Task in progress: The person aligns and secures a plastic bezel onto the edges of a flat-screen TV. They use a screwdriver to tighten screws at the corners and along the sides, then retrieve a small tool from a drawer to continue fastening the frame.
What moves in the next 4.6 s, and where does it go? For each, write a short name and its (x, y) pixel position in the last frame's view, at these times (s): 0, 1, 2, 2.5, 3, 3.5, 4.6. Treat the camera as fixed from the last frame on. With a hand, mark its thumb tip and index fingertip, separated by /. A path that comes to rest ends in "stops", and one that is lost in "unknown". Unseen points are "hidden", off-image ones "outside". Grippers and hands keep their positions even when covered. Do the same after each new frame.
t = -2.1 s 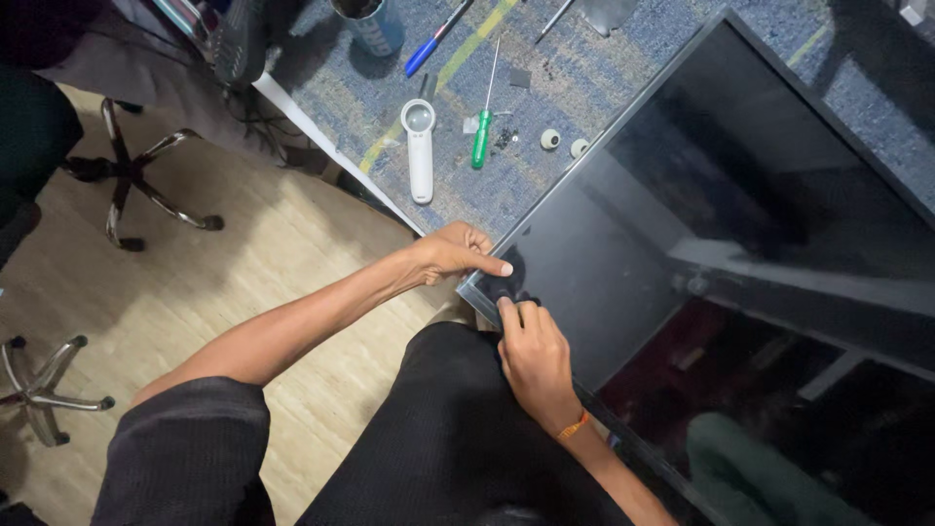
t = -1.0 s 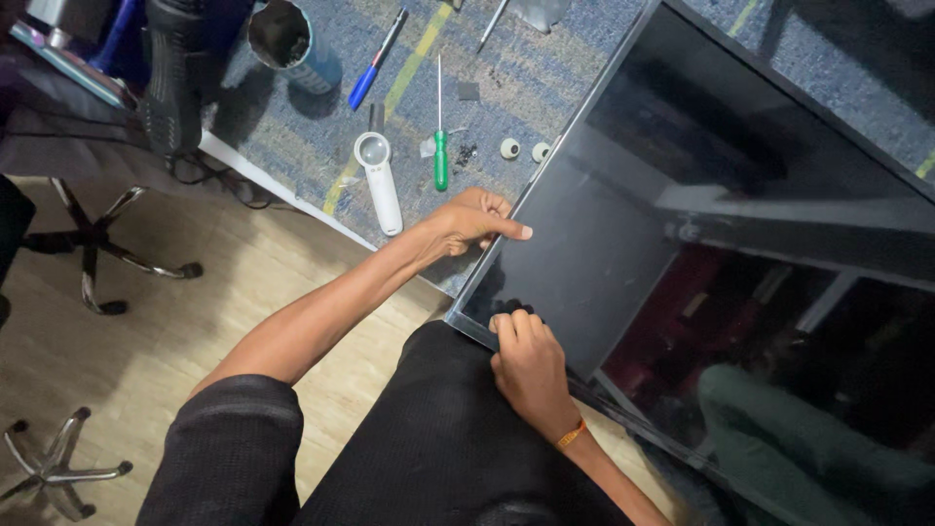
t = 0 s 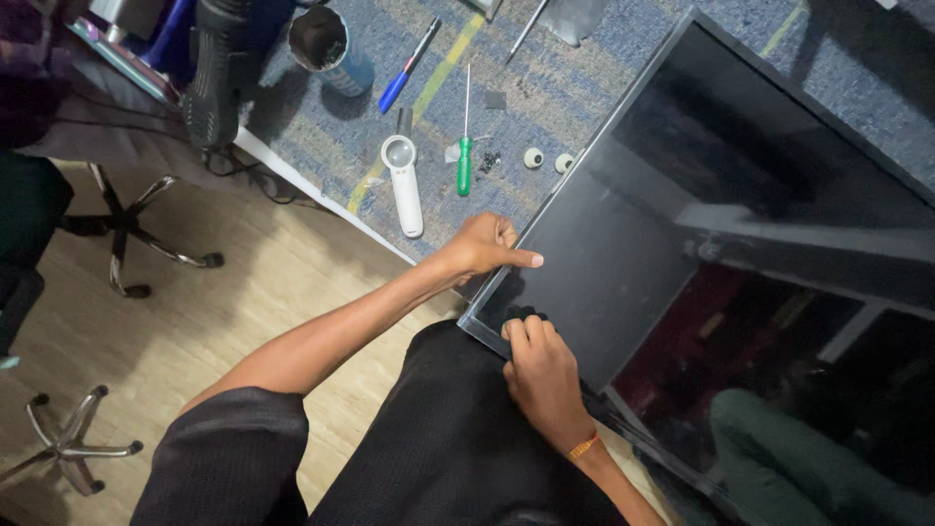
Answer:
flat-screen TV with plastic bezel: (752, 300) (768, 316) (709, 394) (713, 421) (719, 413) (736, 396) (751, 366)
left hand: (539, 264)/(500, 254) (479, 364)/(489, 323) (509, 337)/(531, 324) (518, 314)/(539, 307) (516, 310)/(540, 303) (596, 369)/(612, 362) (569, 354)/(587, 356)
right hand: (514, 363)/(507, 337) (515, 360)/(509, 331) (580, 387)/(583, 365) (635, 419)/(638, 409) (642, 409)/(644, 401) (633, 408)/(646, 402) outside

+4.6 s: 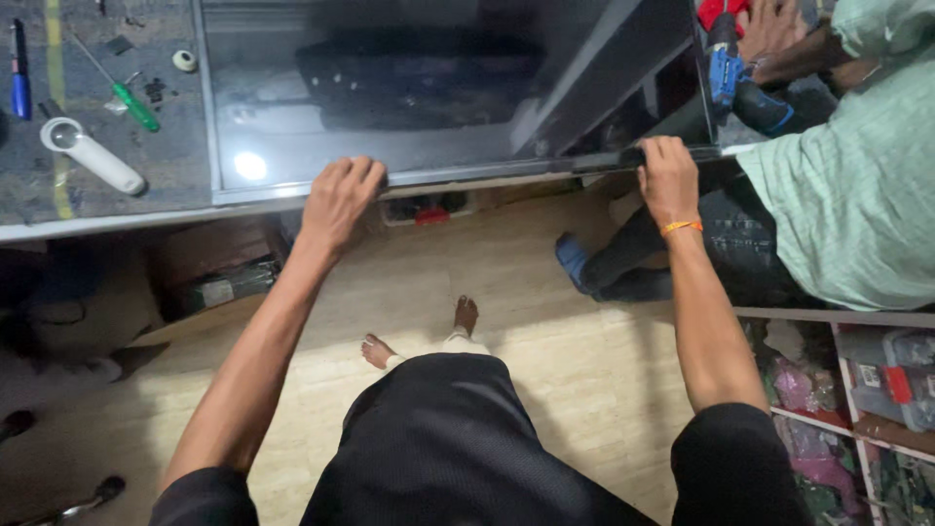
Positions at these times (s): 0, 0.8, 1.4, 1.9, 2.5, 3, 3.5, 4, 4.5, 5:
flat-screen TV with plastic bezel: (456, 66) (490, 46) (489, 49) (465, 30) (413, 17) (374, 24) (340, 30) (407, 32) outside (348, 11)
left hand: (365, 184)/(372, 170) (323, 179)/(301, 165) (257, 129)/(247, 146) (291, 94)/(282, 110) (308, 89)/(302, 99) (304, 74)/(297, 90) (326, 93)/(314, 128) (335, 106)/(313, 141) (300, 129)/(279, 144) (266, 109)/(261, 126)
right hand: (638, 166)/(639, 142) (648, 171)/(638, 146) (636, 152)/(636, 131) (556, 110)/(561, 90) (267, 76)/(247, 74) (315, 61)/(304, 71) (330, 64)/(321, 77) (340, 98)/(336, 115) (283, 93)/(261, 93) (257, 82)/(244, 90)

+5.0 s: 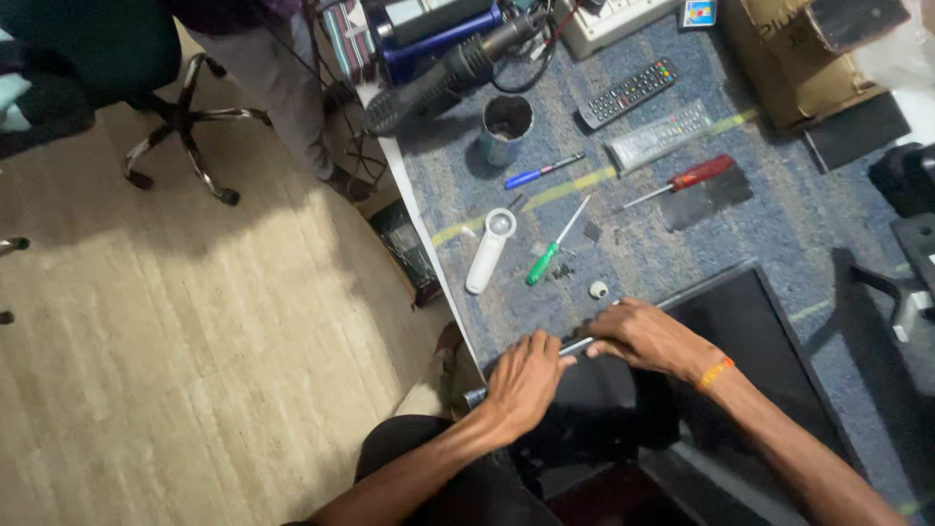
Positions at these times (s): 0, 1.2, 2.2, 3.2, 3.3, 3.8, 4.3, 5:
flat-screen TV with plastic bezel: (694, 453) (686, 425) (721, 508) (732, 491) (732, 488) (733, 483) (729, 483) (735, 472)
green-handled screwdriver: (555, 245) (555, 245) (555, 243) (652, 312) (651, 313) (642, 311) (628, 313) (620, 318)
left hand: (570, 364)/(553, 355) (497, 371)/(473, 351) (579, 361)/(561, 344) (603, 389)/(584, 367) (603, 391)/(586, 368) (602, 395)/(583, 376) (583, 406)/(562, 382) (589, 409)/(563, 391)
right hand: (592, 356)/(582, 332) (538, 345)/(538, 324) (569, 212)/(585, 218) (626, 358)/(609, 361) (624, 364)/(610, 368) (614, 372)/(598, 372) (606, 375)/(587, 380) (601, 380)/(580, 385)

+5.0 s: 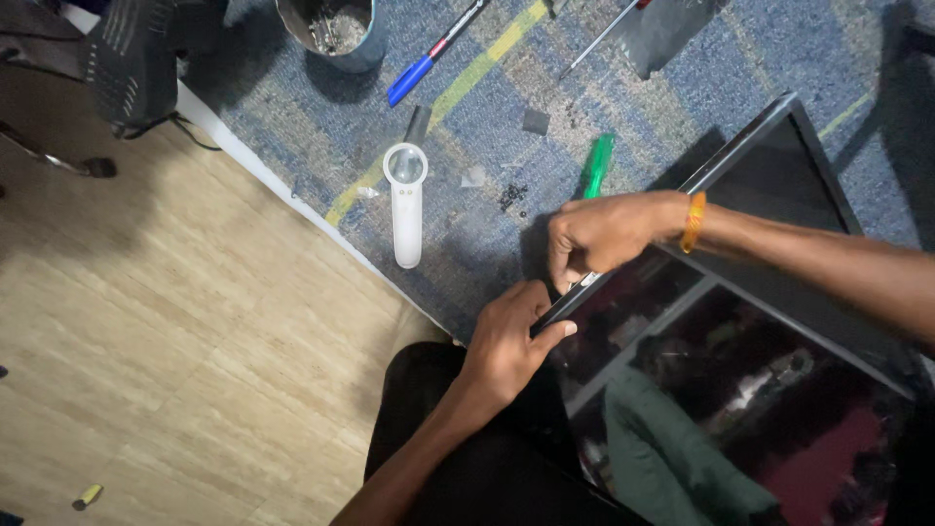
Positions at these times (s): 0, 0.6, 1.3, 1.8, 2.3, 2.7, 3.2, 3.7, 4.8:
flat-screen TV with plastic bezel: (745, 365) (732, 360) (743, 364) (736, 361) (743, 404) (733, 407) (694, 385) (691, 387) (743, 420)
green-handled screwdriver: (590, 199) (590, 209) (601, 214) (626, 109) (627, 152) stops
left hand: (574, 327)/(542, 317) (548, 347)/(522, 332) (553, 358)/(528, 348) (546, 324)/(519, 300) (556, 279)/(527, 263) (540, 275)/(531, 266) (525, 256)/(506, 247) (514, 269)/(485, 255) (559, 244)/(537, 233)
right hand: (582, 280)/(560, 291) (571, 292)/(556, 298) (599, 293)/(557, 309) (575, 192)/(543, 165) (503, 347)/(564, 306) (420, 394)/(464, 344) (424, 386)/(448, 370) (419, 382)/(447, 374) (432, 393)/(457, 375)

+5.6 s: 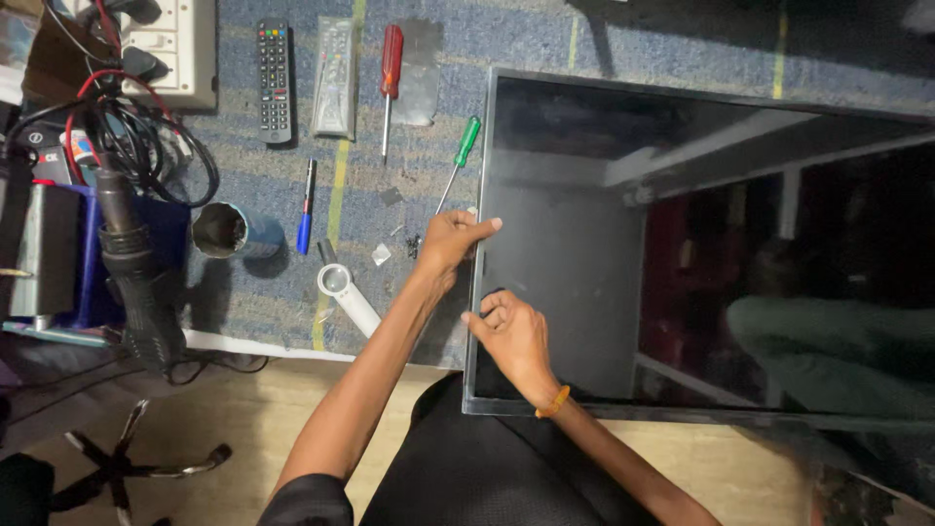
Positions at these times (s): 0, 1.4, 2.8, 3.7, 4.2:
flat-screen TV with plastic bezel: (716, 251) (733, 266) (725, 254) (729, 264) (671, 227)
left hand: (497, 226)/(476, 233) (495, 205)/(469, 214) (512, 159)/(480, 176) (496, 174)/(483, 180) (491, 219)/(468, 226)
right hand: (465, 315)/(485, 311) (463, 320)/(486, 318) (466, 321)/(490, 319) (470, 311)/(494, 310) (488, 306)/(479, 286)

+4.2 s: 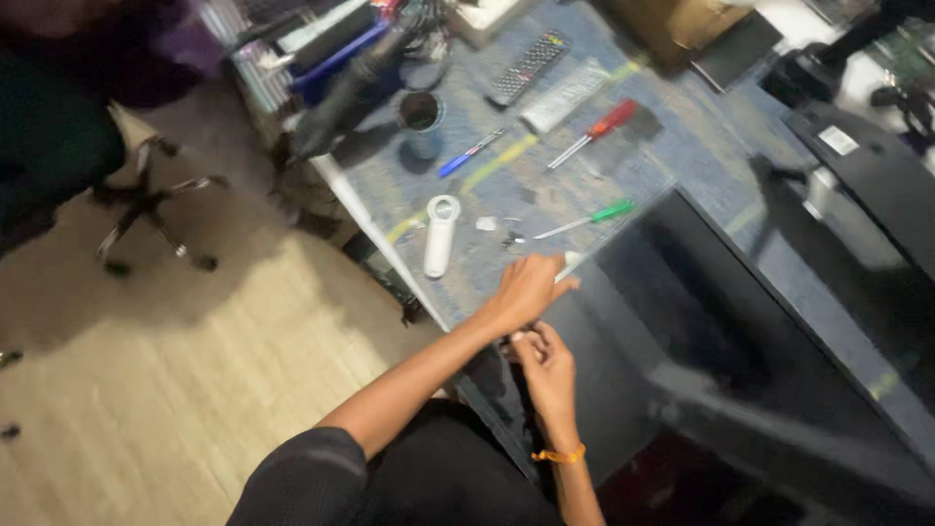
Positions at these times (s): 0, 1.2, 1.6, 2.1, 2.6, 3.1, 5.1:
left hand: (574, 283)/(553, 273) outside outside unknown
right hand: (515, 336)/(519, 319) (39, 219)/(48, 208) outside outside (58, 17)/(76, 0) outside outside

